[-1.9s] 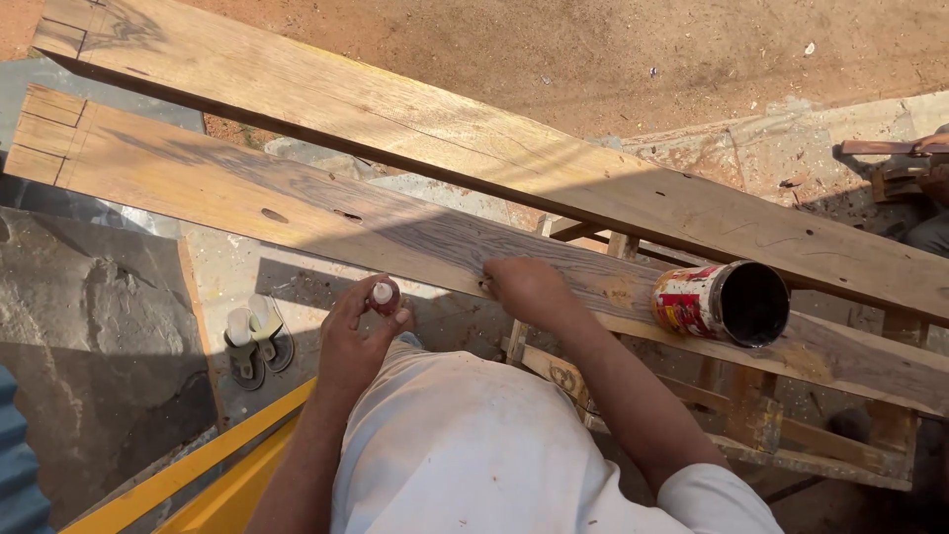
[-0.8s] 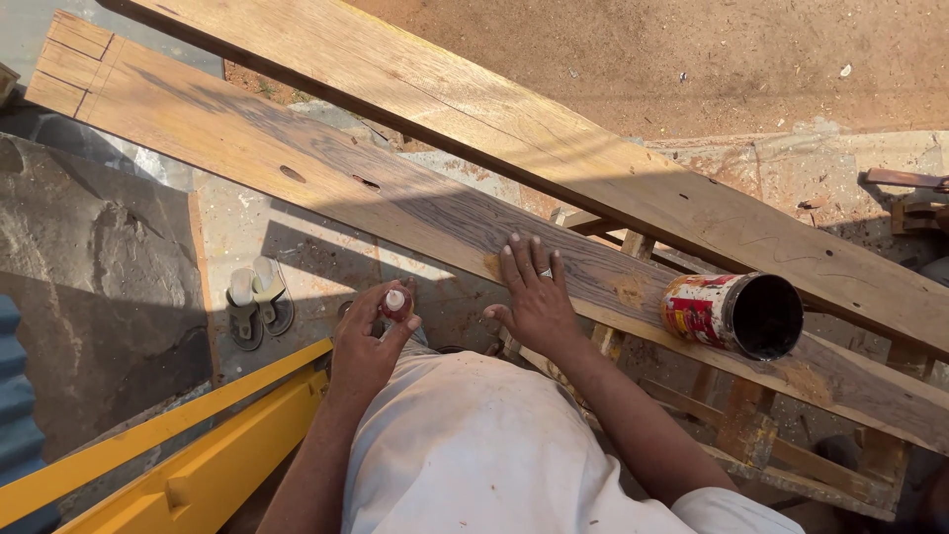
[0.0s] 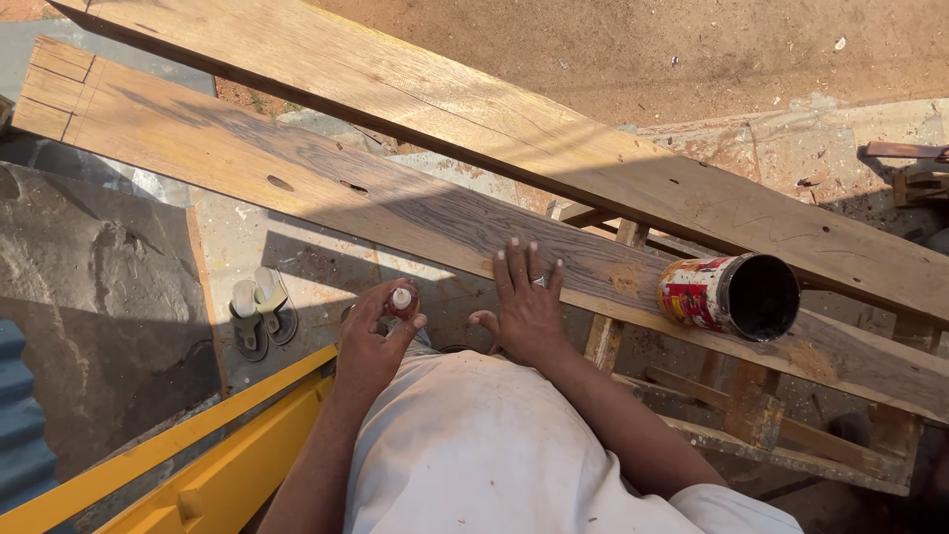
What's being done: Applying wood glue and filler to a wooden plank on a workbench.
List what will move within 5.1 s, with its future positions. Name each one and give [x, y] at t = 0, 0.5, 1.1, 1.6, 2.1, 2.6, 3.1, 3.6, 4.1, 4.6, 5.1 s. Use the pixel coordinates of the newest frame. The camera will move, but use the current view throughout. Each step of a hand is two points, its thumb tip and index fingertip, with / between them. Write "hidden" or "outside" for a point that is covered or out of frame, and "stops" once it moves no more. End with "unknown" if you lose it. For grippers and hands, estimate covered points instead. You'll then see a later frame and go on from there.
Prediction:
small glue bottle with white nozzle: [402, 303] [499, 300] [546, 274] [532, 273] [530, 273] [530, 274] [539, 280] [537, 278] [547, 283] [539, 278] [546, 282]
left hand: [422, 319]/[403, 284] [505, 326]/[504, 286] [442, 299]/[420, 256] stops
right hand: [471, 315]/[504, 254] [518, 311]/[504, 288] [545, 286]/[557, 262] [526, 287]/[543, 259] [524, 287]/[540, 260] [526, 288]/[540, 261] [534, 294]/[550, 266] [534, 292]/[550, 264] [542, 296]/[559, 270] [534, 293]/[550, 265] [542, 296]/[558, 269]

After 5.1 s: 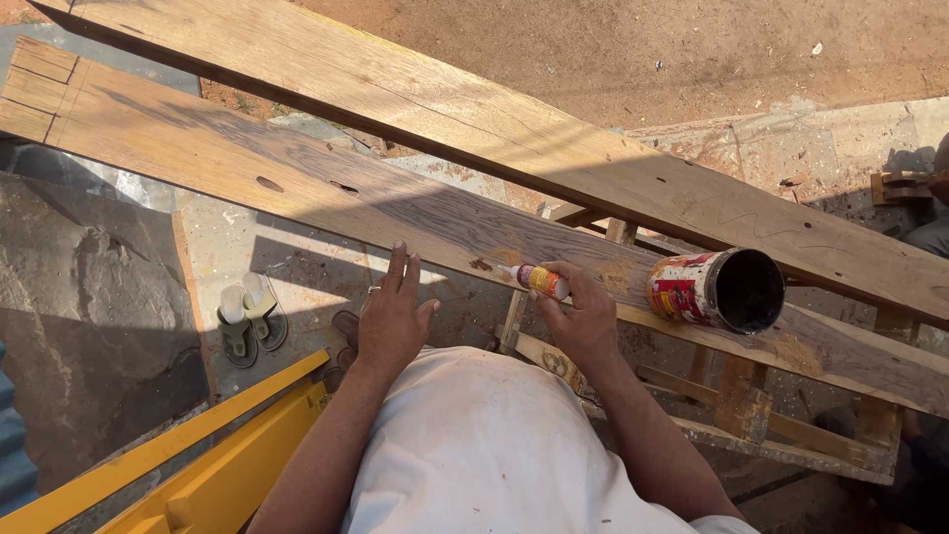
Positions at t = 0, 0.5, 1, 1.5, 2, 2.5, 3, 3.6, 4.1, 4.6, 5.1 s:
small glue bottle with white nozzle: [538, 279] [528, 274] [523, 276] [529, 280] [528, 279] [518, 274] [538, 280] [454, 325] [429, 321] [428, 319] [442, 322]
left hand: [436, 305]/[411, 257] [436, 304]/[411, 256] [435, 305]/[411, 257] [436, 306]/[411, 258] [435, 305]/[410, 257] [435, 306]/[410, 257] [458, 322]/[448, 293] [468, 348]/[463, 308] [447, 342]/[433, 301] [443, 338]/[426, 296] [455, 340]/[444, 299]
right hand: [534, 292]/[549, 265] [526, 288]/[540, 260] [519, 292]/[532, 263] [524, 295]/[539, 268] [524, 293]/[537, 265] [517, 288]/[530, 259] [544, 291]/[548, 273] [501, 313]/[511, 289] [478, 295]/[511, 236] [484, 308]/[514, 248] [750, 282]/[746, 274]

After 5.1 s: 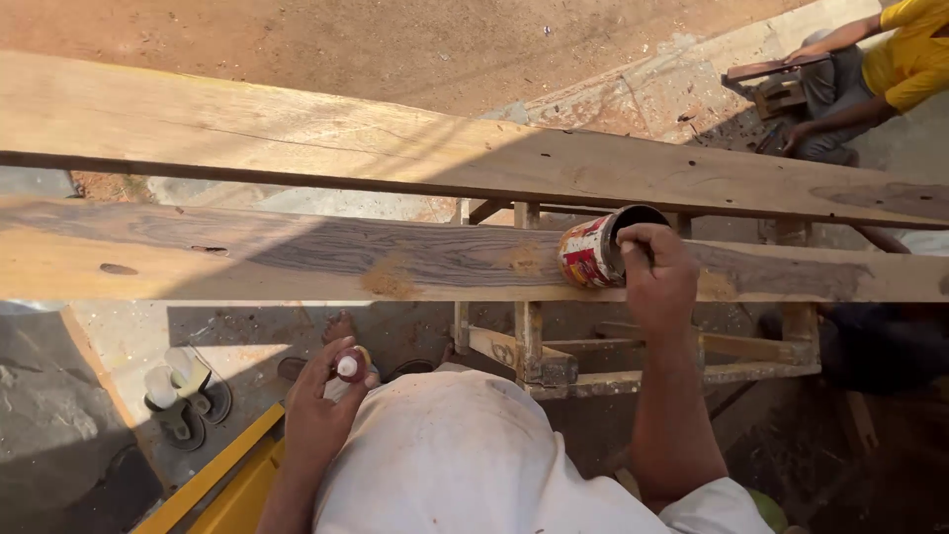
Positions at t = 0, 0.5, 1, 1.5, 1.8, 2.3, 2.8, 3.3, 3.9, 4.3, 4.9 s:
small glue bottle with white nozzle: [351, 365] [302, 351] [50, 347] outside outside outside [2, 221] [6, 215] [0, 215] stops
left hand: [371, 378]/[348, 341] [325, 365]/[290, 329] [89, 349]/[27, 329] [50, 286]/outside [45, 259]/outside [8, 238]/outside [24, 239]/[1, 202] [30, 234]/[3, 197] [21, 236]/[4, 200] stops
right hand: [630, 240]/[625, 233] [568, 242]/[570, 242] [632, 212]/[631, 212] [620, 227]/[622, 229] [353, 250]/[368, 258] [208, 245]/[212, 237] [170, 253]/[168, 238] [196, 261]/[197, 242] [194, 253]/[200, 235] [183, 254]/[182, 243] [196, 249]/[199, 239]

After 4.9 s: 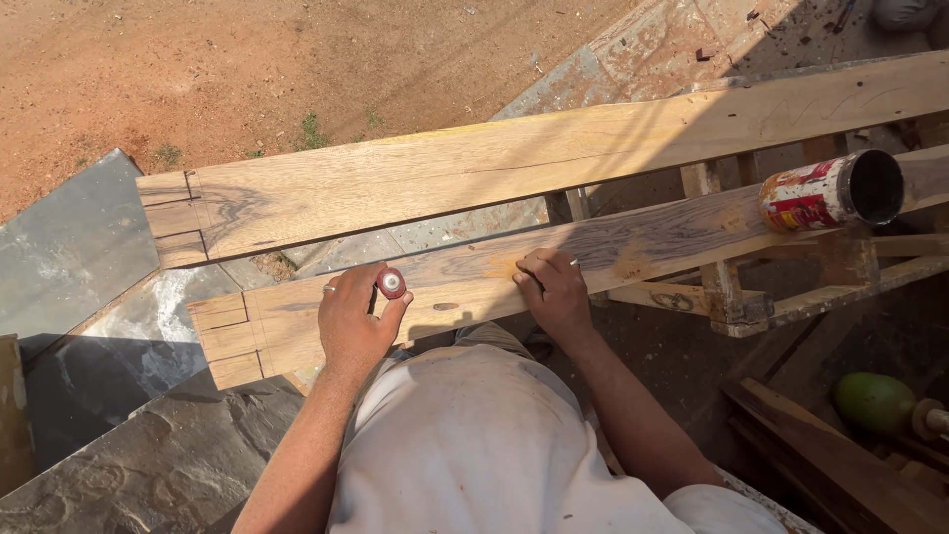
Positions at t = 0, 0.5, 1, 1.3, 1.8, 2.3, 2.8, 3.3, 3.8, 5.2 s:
small glue bottle with white nozzle: [390, 282] [391, 284] [392, 285] [391, 283] [394, 284] [442, 295] [555, 291] [555, 273] [542, 276] [540, 277]
left hand: [409, 295]/[387, 271] [409, 297]/[388, 271] [412, 298]/[390, 273] [412, 299]/[390, 273] [414, 299]/[391, 272] [459, 312]/[442, 278] [447, 303]/[427, 260] [385, 291]/[360, 265] stops
right hand: [516, 275]/[519, 267] [511, 283]/[511, 273] [501, 293]/[506, 280] [509, 292]/[523, 267] [503, 307]/[537, 253] [527, 301]/[534, 295] [562, 297]/[560, 279] [548, 280]/[565, 257] [532, 287]/[553, 261] [529, 287]/[552, 265]

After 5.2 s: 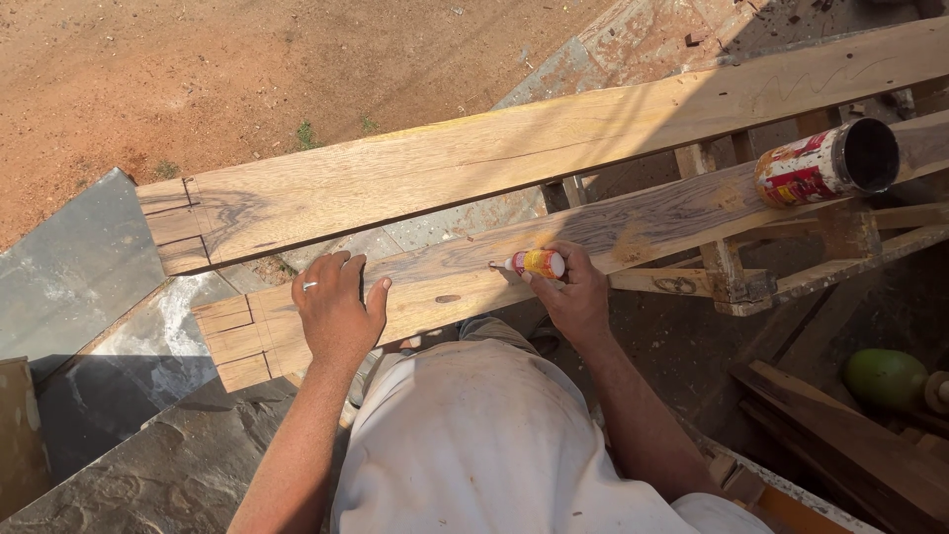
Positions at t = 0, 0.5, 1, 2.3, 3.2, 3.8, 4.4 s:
small glue bottle with white nozzle: [538, 263] [549, 264] [562, 265] stops
right hand: [528, 273]/[550, 250] [538, 273]/[557, 250] [549, 274]/[571, 252] stops

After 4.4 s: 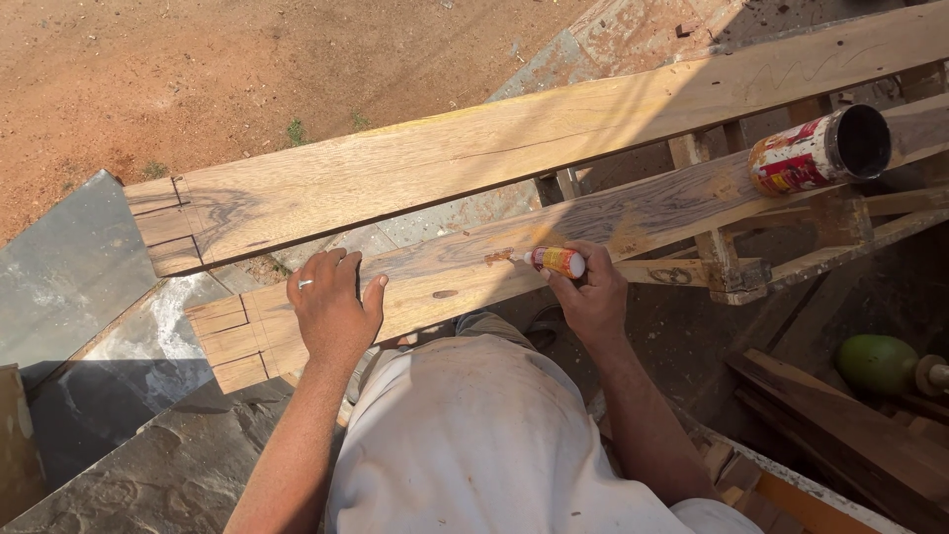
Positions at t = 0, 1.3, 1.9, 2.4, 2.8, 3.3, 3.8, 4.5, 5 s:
small glue bottle with white nozzle: [558, 261] [559, 262] [554, 261] [551, 261] [548, 262] [553, 264] [499, 282] [310, 281] [329, 288]
left hand: [381, 281]/[356, 258] [381, 281]/[355, 258] [381, 281]/[356, 258] [380, 280]/[355, 258] [380, 281]/[356, 259] [380, 281]/[356, 258] [461, 324]/[462, 289] [346, 292]/[317, 265] [353, 292]/[324, 272]
right hand: [546, 270]/[567, 249] [546, 272]/[568, 251] [543, 272]/[565, 250] [539, 269]/[559, 247] [537, 272]/[558, 250] [541, 272]/[564, 251] [514, 284]/[510, 268] [571, 273]/[611, 237] [515, 285]/[554, 228]

